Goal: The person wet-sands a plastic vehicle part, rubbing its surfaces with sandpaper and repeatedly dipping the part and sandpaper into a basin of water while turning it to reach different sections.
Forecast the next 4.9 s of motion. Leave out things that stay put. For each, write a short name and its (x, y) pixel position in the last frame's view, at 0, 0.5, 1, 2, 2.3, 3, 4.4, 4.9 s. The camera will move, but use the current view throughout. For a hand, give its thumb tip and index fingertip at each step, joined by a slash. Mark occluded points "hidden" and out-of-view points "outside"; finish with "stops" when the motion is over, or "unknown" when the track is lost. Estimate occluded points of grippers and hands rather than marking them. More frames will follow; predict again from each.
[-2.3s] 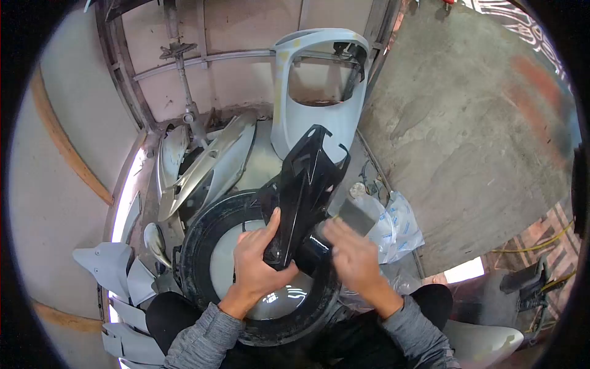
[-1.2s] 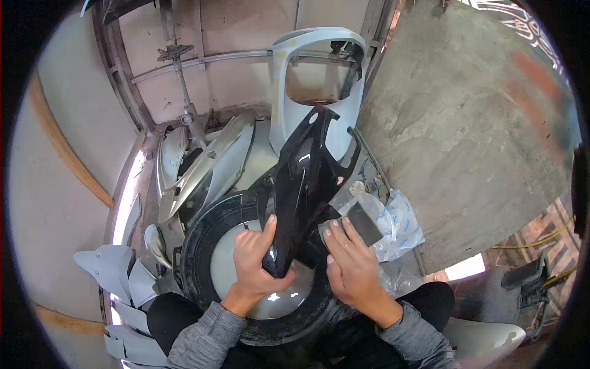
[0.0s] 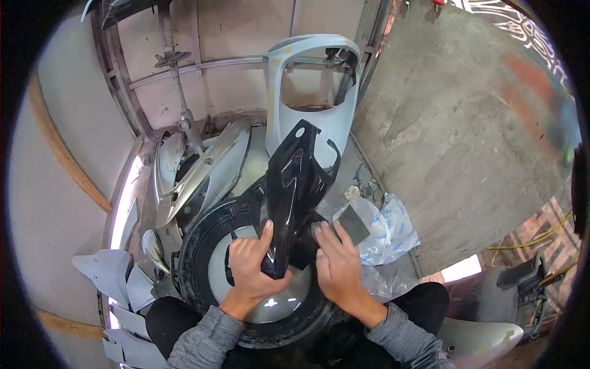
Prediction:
glossy black plastic fairing: (295, 196) (305, 201) (301, 207) (292, 199) (291, 199) (286, 218) (279, 201) (231, 211)
gray sandpaper sheet: (347, 228) (356, 224) (353, 233) (361, 226) (349, 229) (351, 210) (322, 210) (272, 222)
left hand: (286, 267)/(271, 221) (295, 276)/(289, 233) (293, 278)/(285, 232) (270, 263)/(254, 213) (263, 254)/(241, 203) (249, 245)/(254, 217) (280, 224)/(296, 223) (212, 211)/(242, 206)
right hand: (325, 245)/(323, 225) (330, 242)/(328, 229) (329, 249)/(327, 233) (342, 246)/(335, 229) (352, 241)/(338, 226) (340, 250)/(328, 225) (306, 222)/(304, 211) (262, 252)/(264, 208)

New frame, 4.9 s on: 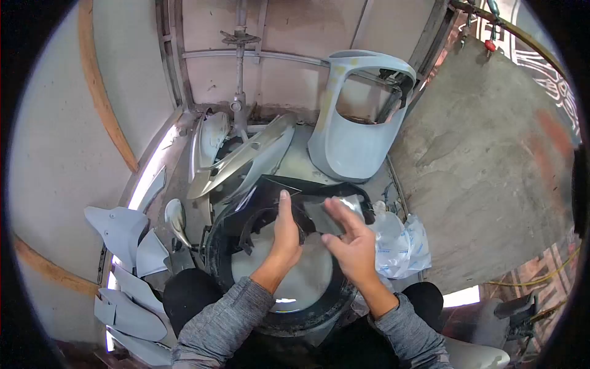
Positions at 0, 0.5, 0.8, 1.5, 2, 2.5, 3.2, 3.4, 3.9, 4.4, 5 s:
glossy black plastic fairing: (297, 196) (317, 205) (319, 205) (328, 208) (339, 192) (327, 193) (336, 197) (337, 201) (336, 197) stops
gray sandpaper sheet: (339, 212) (341, 235) (340, 233) (342, 238) (357, 240) (367, 239) (346, 237) (344, 237) (343, 235) (347, 240) (339, 237)
left hand: (281, 191)/(306, 194) (293, 196)/(319, 201) (287, 194)/(316, 198) (289, 193)/(323, 201) (293, 189)/(328, 187) (291, 193)/(315, 189) (310, 204)/(331, 203) (309, 203)/(325, 208) (311, 202)/(324, 208) (309, 197)/(321, 203) (304, 197)/(323, 204)
right hand: (324, 238)/(334, 199) (321, 265)/(336, 215) (327, 270)/(333, 215) (327, 272)/(330, 227) (353, 269)/(338, 246) (371, 257)/(371, 231) (338, 259)/(343, 227) (341, 258)/(339, 234) (341, 257)/(337, 227) (345, 256)/(339, 231) (344, 258)/(333, 239)

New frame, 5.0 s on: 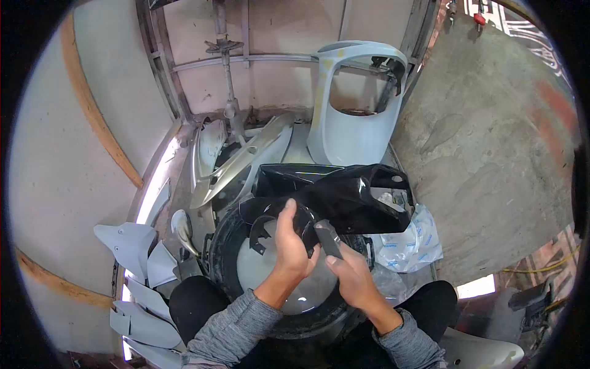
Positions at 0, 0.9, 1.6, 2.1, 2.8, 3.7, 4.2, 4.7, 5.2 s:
glossy black plastic fairing: (325, 196) (296, 198) (298, 197) (298, 197) (304, 194) (316, 210) (313, 210) (315, 210) (309, 211)
gray sandpaper sheet: (328, 239) (328, 240) (335, 241) (337, 240) (345, 245) (342, 245) (336, 244) (332, 230) (331, 231)
left hand: (287, 200)/(308, 205) (275, 212)/(313, 199) (303, 213)/(326, 210) (318, 204)/(328, 224) (340, 221)/(324, 246) (328, 227)/(332, 243) (312, 223)/(331, 245) (321, 227)/(329, 244) (322, 226)/(330, 243)
right hand: (333, 260)/(322, 241) (329, 261)/(321, 232) (334, 265)/(326, 236) (340, 265)/(327, 235) (346, 267)/(333, 241) (338, 270)/(335, 239) (339, 270)/(330, 243) (336, 256)/(327, 231) (335, 255)/(326, 230)

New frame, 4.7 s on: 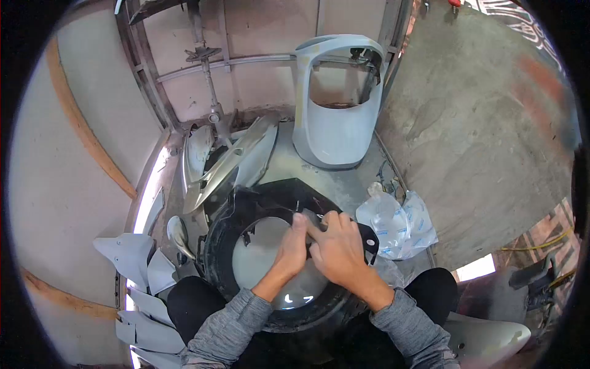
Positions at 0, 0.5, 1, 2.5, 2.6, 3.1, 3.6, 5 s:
glossy black plastic fairing: (295, 201) (291, 203) (278, 195) (315, 213) (306, 210) (307, 208) (313, 211) (299, 217)
gray sandpaper sheet: (313, 220) (312, 220) (309, 242) (311, 216) (317, 228) (317, 230) (308, 218) (293, 217)
left hand: (301, 217)/(314, 234) (303, 216)/(315, 234) (277, 203)/(302, 223) (303, 276)/(308, 265) (299, 268)/(303, 257) (299, 266)/(305, 250) (297, 271)/(304, 259) (290, 268)/(294, 252)
right hand: (319, 244)/(308, 220) (319, 244)/(308, 220) (319, 262)/(302, 240) (322, 234)/(305, 217) (328, 245)/(315, 228) (327, 240)/(313, 225) (321, 234)/(307, 219) (308, 232)/(294, 218)

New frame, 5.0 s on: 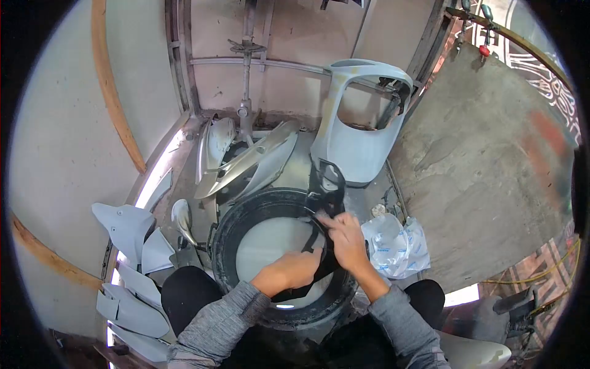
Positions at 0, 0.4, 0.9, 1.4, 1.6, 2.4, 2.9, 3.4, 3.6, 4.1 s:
glossy black plastic fairing: (324, 220) (325, 220) (304, 214) (307, 225) (308, 225) (301, 240) stops
gray sandpaper sheet: (323, 218) (326, 221) (349, 218) (345, 219) (343, 218) (329, 247) (325, 257) (318, 263) (330, 245) (332, 236)
left hand: (308, 266)/(314, 251) (307, 272)/(313, 255) (296, 268)/(292, 259) (303, 272)/(297, 262) (302, 274)/(296, 260) (278, 242)/(266, 227) (295, 260)/(283, 218) (308, 272)/(280, 216) (309, 259)/(274, 208) (313, 251)/(280, 207)
right hand: (335, 233)/(322, 219) (336, 244)/(327, 229) (352, 233)/(349, 223) (346, 222)/(339, 215) (336, 223)/(333, 217) (311, 256)/(320, 239) (305, 265)/(320, 251) (305, 272)/(318, 253) (321, 257)/(333, 230) (339, 253)/(328, 225)

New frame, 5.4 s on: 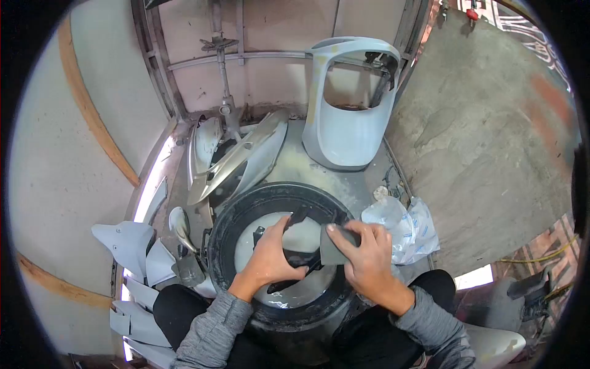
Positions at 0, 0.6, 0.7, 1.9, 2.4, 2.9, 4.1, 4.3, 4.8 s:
glossy black plastic fairing: (300, 254) (303, 254) (299, 254) (261, 236) (260, 239) (243, 231) (243, 221) (248, 222) (253, 214)
gray sandpaper sheet: (336, 244) (350, 224) (337, 243) (319, 270) (312, 279) (312, 265) (298, 237) (304, 244) (296, 247)
left hand: (304, 268)/(286, 216) (303, 268)/(289, 215) (303, 268)/(289, 214) (235, 235)/(219, 235) (251, 242)/(239, 238) (255, 240)/(227, 236) (258, 238)/(232, 244) (268, 244)/(240, 245) (257, 237)/(256, 234)
right hand: (353, 257)/(330, 230) (357, 245)/(342, 215) (356, 248)/(339, 219) (318, 266)/(320, 263) (307, 267)/(305, 260) (310, 260)/(310, 257) (306, 244)/(306, 240) (308, 245)/(307, 241) (298, 246)/(297, 238)

